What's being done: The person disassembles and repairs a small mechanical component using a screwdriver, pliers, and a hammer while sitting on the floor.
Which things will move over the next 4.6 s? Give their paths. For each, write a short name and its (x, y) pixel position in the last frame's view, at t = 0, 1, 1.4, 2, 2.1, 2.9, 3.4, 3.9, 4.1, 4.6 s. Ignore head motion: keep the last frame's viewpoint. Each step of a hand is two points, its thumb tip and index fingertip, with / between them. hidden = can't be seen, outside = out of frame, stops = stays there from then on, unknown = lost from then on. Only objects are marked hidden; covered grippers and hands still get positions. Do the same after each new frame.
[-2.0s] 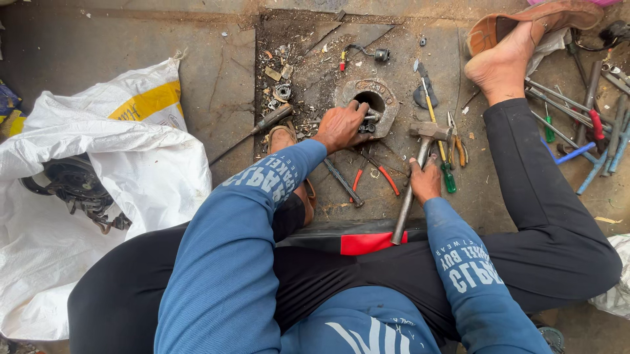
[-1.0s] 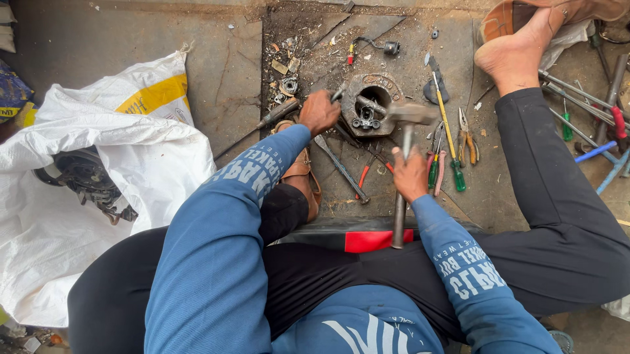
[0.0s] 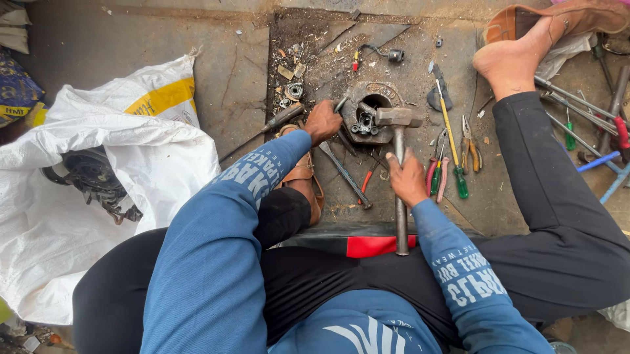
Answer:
steel-handled hammer: (400, 165) (392, 159) (395, 162) (398, 167) (389, 164) (341, 161) (406, 160) (433, 157) (437, 170) (419, 163)
black mechanical component: (365, 123) (358, 113) (359, 115) (361, 119) (361, 119) (361, 119) (361, 119) (359, 108) (367, 103) (368, 89)
short steel punch: (341, 103) (346, 104) (348, 106) (348, 97) (327, 59) (311, 40) (300, 27) (317, 48) (324, 56) (339, 75)
left hand: (332, 116)/(341, 101) (353, 137)/(353, 90) (356, 134)/(352, 90) (350, 120)/(356, 74) (336, 90)/(331, 45) (296, 13)/outside (305, 43)/(302, 25) (356, 128)/(361, 91) (357, 119)/(364, 90) (349, 95)/(359, 81)
right hand: (392, 151)/(401, 158) (387, 151)/(397, 153) (385, 152)/(397, 155) (384, 154)/(395, 160) (373, 159)/(383, 163) (325, 153)/(334, 157) (392, 146)/(400, 152) (421, 145)/(423, 144) (429, 156)/(427, 156) (411, 155)/(425, 157)

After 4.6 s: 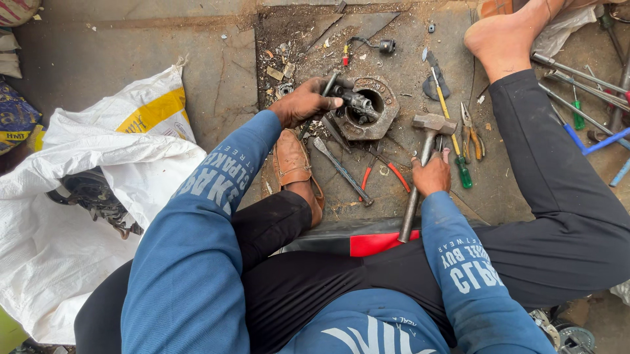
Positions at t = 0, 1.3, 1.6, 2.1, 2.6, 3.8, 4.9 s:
black mechanical component: (354, 101) (330, 86) (327, 84) (327, 84) (355, 147) (421, 146) (512, 194)
short steel punch: (330, 85) (319, 73) (317, 72) (315, 73) (320, 115) hidden hidden
left hand: (342, 104)/(351, 89) (332, 92)/(340, 73) (330, 91)/(338, 71) (329, 92)/(336, 73) (351, 166)/(359, 138) (378, 130)/(402, 89) (423, 136)/(452, 83)
right hand: (414, 158)/(429, 158) (350, 136)/(359, 130) (352, 135)/(361, 130) (361, 127)/(362, 122) (402, 167)/(400, 159) (432, 139)/(429, 128) (427, 154)/(461, 138)

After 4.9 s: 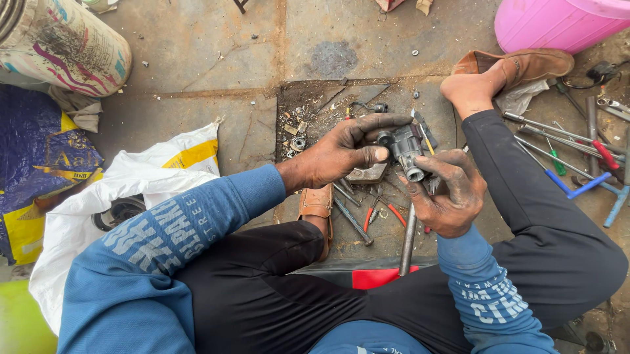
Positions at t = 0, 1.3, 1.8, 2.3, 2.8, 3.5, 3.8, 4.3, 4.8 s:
black mechanical component: (406, 150) (412, 149) (404, 159) (411, 158) (425, 164) (430, 173) (429, 171) (428, 173) (405, 170)
left hand: (390, 158)/(411, 118) (395, 151)/(408, 116) (395, 138)/(396, 132) (395, 134)/(390, 145) (395, 194)/(424, 147) (405, 198)/(415, 169) (407, 197)/(411, 165) (404, 198)/(407, 169) (394, 204)/(400, 157)
right hand: (401, 178)/(423, 160) (414, 173)/(437, 148) (414, 175)/(433, 151) (429, 167)/(433, 150) (449, 152)/(430, 143) (438, 155)/(417, 146) (436, 160)/(418, 148) (436, 170)/(417, 155) (417, 174)/(428, 159)

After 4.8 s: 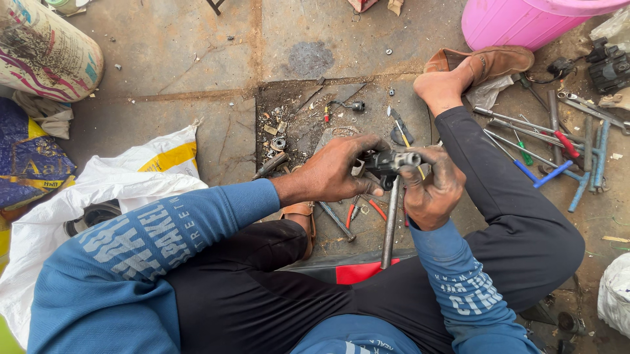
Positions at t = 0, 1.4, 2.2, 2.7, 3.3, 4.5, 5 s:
black mechanical component: (390, 164) (375, 164) (382, 166) (430, 149) (389, 176) (385, 140) (376, 152)
left hand: (380, 197)/(385, 151) (358, 146)/(353, 132) (356, 176)/(367, 144) (365, 163)/(370, 138) (373, 201)/(390, 145) (369, 141)/(367, 142) (366, 135)/(379, 152)
right hand: (401, 167)/(411, 152) (362, 178)/(381, 152) (373, 184)/(374, 163) (426, 172)/(408, 139) (415, 178)/(378, 175) (458, 159)/(438, 146) (412, 165)/(418, 150)

